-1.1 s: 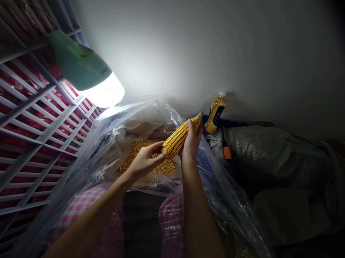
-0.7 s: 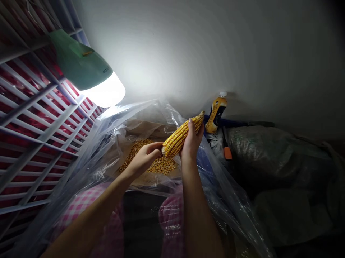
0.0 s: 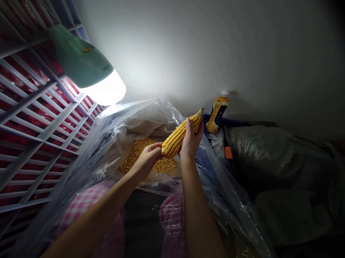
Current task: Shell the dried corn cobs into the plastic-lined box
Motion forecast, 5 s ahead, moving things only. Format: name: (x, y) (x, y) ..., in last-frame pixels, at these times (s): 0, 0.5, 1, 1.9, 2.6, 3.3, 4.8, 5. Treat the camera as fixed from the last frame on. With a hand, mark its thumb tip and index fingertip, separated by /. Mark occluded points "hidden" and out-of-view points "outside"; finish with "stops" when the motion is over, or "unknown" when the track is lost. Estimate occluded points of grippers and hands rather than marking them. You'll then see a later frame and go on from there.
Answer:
right hand: (191, 120)/(199, 117) (186, 121)/(196, 116) (188, 121)/(196, 118) (193, 121)/(198, 120) (193, 122)/(199, 121) (191, 122)/(199, 120) (193, 122)/(197, 120) (191, 120)/(189, 118)

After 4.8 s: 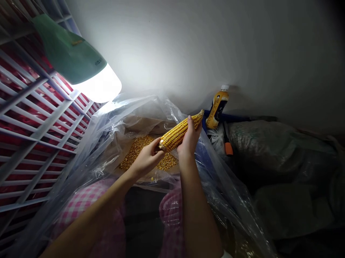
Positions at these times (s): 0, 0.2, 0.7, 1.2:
right hand: (191, 118)/(195, 116) (189, 116)/(187, 114) (189, 116)/(192, 114) (186, 116)/(193, 114)

